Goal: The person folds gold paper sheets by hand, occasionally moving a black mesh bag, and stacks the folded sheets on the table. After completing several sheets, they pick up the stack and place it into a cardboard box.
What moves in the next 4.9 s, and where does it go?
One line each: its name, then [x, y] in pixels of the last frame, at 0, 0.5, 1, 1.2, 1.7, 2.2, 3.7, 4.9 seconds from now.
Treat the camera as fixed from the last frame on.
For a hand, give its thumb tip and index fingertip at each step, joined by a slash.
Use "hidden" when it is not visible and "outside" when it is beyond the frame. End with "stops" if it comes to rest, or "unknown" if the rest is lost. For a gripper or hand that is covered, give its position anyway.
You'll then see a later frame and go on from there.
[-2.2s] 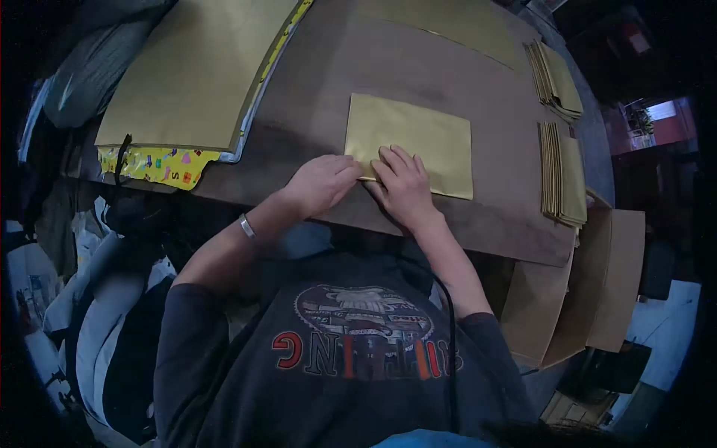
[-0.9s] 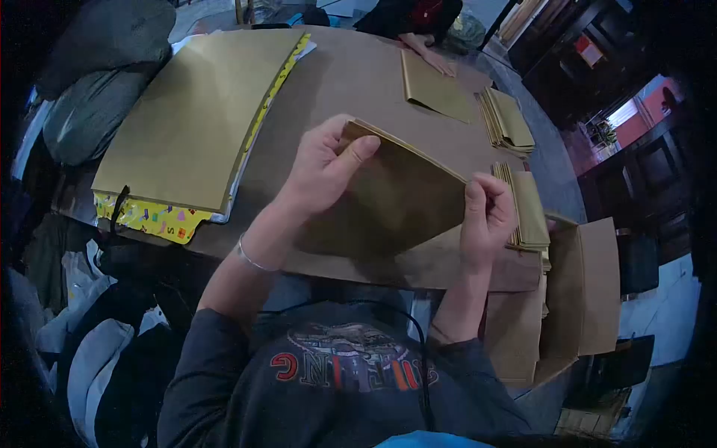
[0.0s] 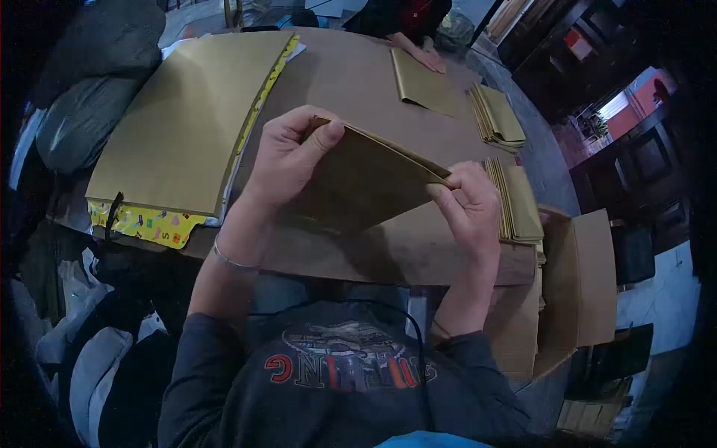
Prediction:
folded gold paper sheet: [358, 181] [381, 188] [382, 196] [386, 206] [426, 221] [363, 193] [355, 189] [366, 195]
left hand: [338, 127]/[343, 130] [333, 132]/[340, 133] [325, 133]/[333, 136] [334, 143]/[338, 147] [382, 203]/[375, 209] [310, 184]/[299, 186] [364, 191]/[360, 176] [353, 180]/[348, 158]
right hand: [432, 186]/[448, 189] [457, 187]/[467, 171] [465, 186]/[461, 183] [482, 180]/[470, 183] [439, 149]/[445, 149] [346, 206]/[357, 184] [354, 208]/[373, 181] [395, 197]/[412, 178]

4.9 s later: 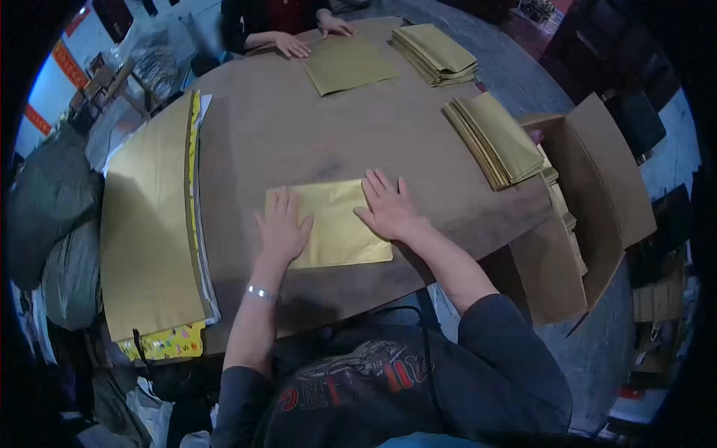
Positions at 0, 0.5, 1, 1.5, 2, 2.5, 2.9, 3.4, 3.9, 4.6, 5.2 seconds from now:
folded gold paper sheet: [329, 223] [339, 227] [329, 223] [326, 232] [347, 242] [365, 231] [391, 208] [513, 119] [510, 131] [507, 134] [492, 129]
left hand: [308, 216]/[293, 195] [359, 205]/[353, 180] [287, 192]/[275, 185] [263, 198]/[263, 204] [278, 194]/[278, 203] [292, 196]/[303, 206] [294, 203]/[293, 222] [302, 218]/[301, 233] [303, 221]/[304, 230] [306, 226]/[304, 235] [307, 228]/[304, 232]
right hand: [359, 210]/[368, 177] [372, 209]/[373, 182] [371, 209]/[372, 184] [369, 209]/[370, 181] [366, 198]/[368, 195] [394, 194]/[393, 196] [435, 174]/[433, 176] [507, 127]/[509, 127] [500, 145]/[500, 143] [490, 149]/[489, 151] [498, 135]/[507, 127]

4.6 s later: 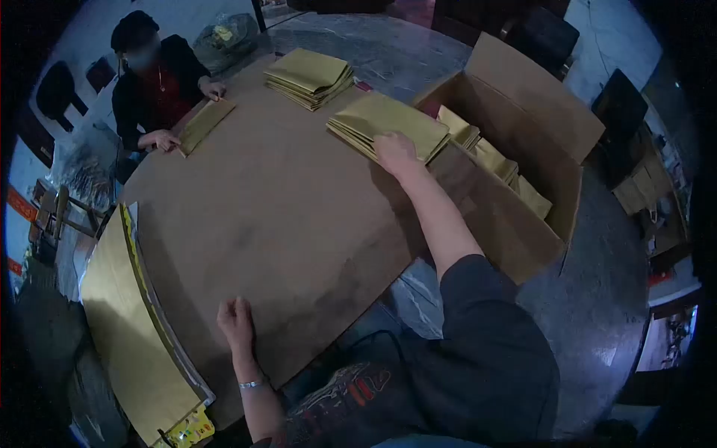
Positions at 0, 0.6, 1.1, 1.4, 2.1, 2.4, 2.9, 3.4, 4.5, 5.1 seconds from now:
large gold paper sheet: [125, 325] [125, 325] [125, 325] [125, 325] [139, 360] [139, 361] [139, 360] [128, 348] [117, 335] [135, 341]
left hand: [239, 297]/[242, 305] [241, 298]/[241, 302] [188, 355]/[183, 354] [194, 396]/[179, 394] [175, 391]/[177, 397] [194, 401]/[164, 393] [191, 399]/[167, 391] [187, 395]/[175, 390] [151, 398]/[146, 389] [179, 388]/[173, 378]
right hand: [381, 147]/[382, 148] [386, 128]/[395, 114] [389, 130]/[396, 119] [303, 158]/[304, 143] [187, 371]/[176, 380] [175, 375]/[161, 383] [181, 372]/[171, 377] [180, 370]/[170, 373] [158, 355]/[147, 346] [158, 310]/[162, 303]

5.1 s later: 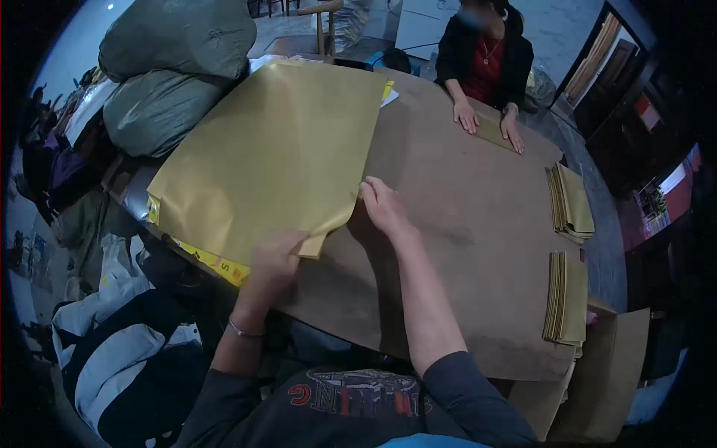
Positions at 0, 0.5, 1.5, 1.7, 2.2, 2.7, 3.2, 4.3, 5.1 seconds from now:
large gold paper sheet: [282, 151] [268, 148] [264, 141] [252, 141] [251, 152] [254, 151] [258, 149] [258, 149] [252, 152]
left hand: [301, 247]/[310, 235] [272, 246]/[281, 235] [240, 223]/[242, 227] [240, 222]/[241, 225] [239, 222]/[239, 224] [267, 254]/[257, 238] [271, 255]/[262, 238] [261, 231]/[256, 233] [262, 240]/[263, 232]
right hand: [365, 185]/[365, 182] [314, 239]/[303, 221] [279, 220]/[286, 212] [278, 227]/[286, 212] [276, 219]/[281, 215] [278, 217]/[287, 214] [279, 223]/[284, 219] [288, 224]/[287, 215] [285, 228]/[286, 215]

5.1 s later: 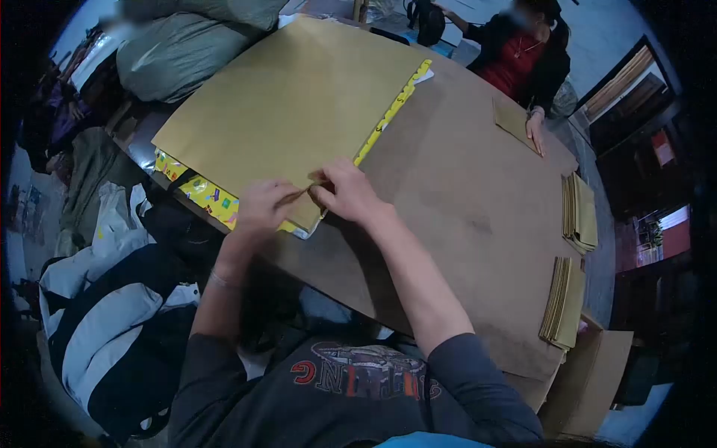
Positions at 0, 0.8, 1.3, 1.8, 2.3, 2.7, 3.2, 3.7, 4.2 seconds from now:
large gold paper sheet: [291, 103] [308, 128] [328, 182] [344, 189] [349, 192] [372, 195] [427, 207] [520, 244] [480, 249]
left hand: [291, 200]/[293, 191] [354, 237]/[359, 230] [394, 324]/[401, 297] [261, 143]/[237, 124] [262, 120]/[251, 125] [252, 105]/[259, 113] [241, 96]/[253, 98] [199, 91]/[224, 67] [322, 55]/[347, 65]
right hand: [319, 189]/[321, 176] [403, 136]/[401, 159] [424, 182]/[428, 187] [445, 198]/[447, 204] [451, 179]/[446, 188] [493, 192]/[484, 206] [549, 235]/[538, 247] [629, 326]/[631, 293] [668, 309]/[658, 308]

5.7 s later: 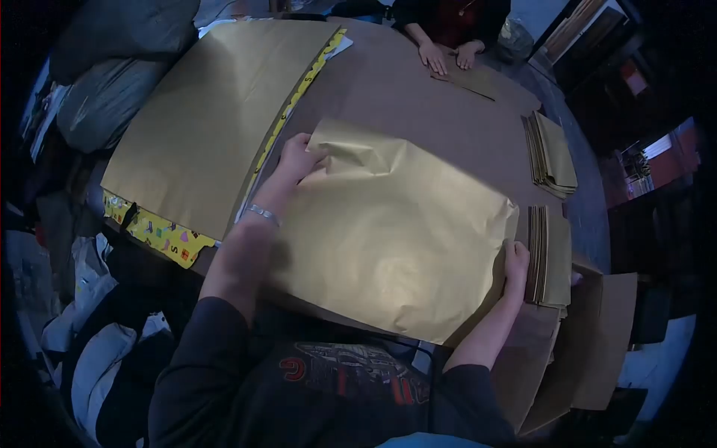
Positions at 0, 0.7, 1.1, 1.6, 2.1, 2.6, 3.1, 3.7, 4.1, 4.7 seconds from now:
large gold paper sheet: [392, 230] [391, 225] [388, 227] [391, 224] [395, 218] [391, 212] [388, 215] [389, 217] [398, 224] [405, 227]
left hand: [328, 152]/[319, 144] [312, 169]/[309, 160] [314, 159]/[308, 151] [316, 178]/[307, 169] [318, 154]/[309, 154] [323, 154]/[309, 153] [320, 158]/[307, 155] [320, 161]/[308, 157] [319, 159]/[305, 155] [318, 156]/[299, 156]
right hand: [507, 240]/[506, 254] [511, 223]/[513, 232] [508, 242]/[504, 249] [513, 237]/[511, 244] [508, 237]/[509, 245] [506, 236]/[510, 243] [506, 236]/[511, 242] [506, 235]/[511, 241] [504, 234]/[509, 241] [500, 238]/[506, 243]

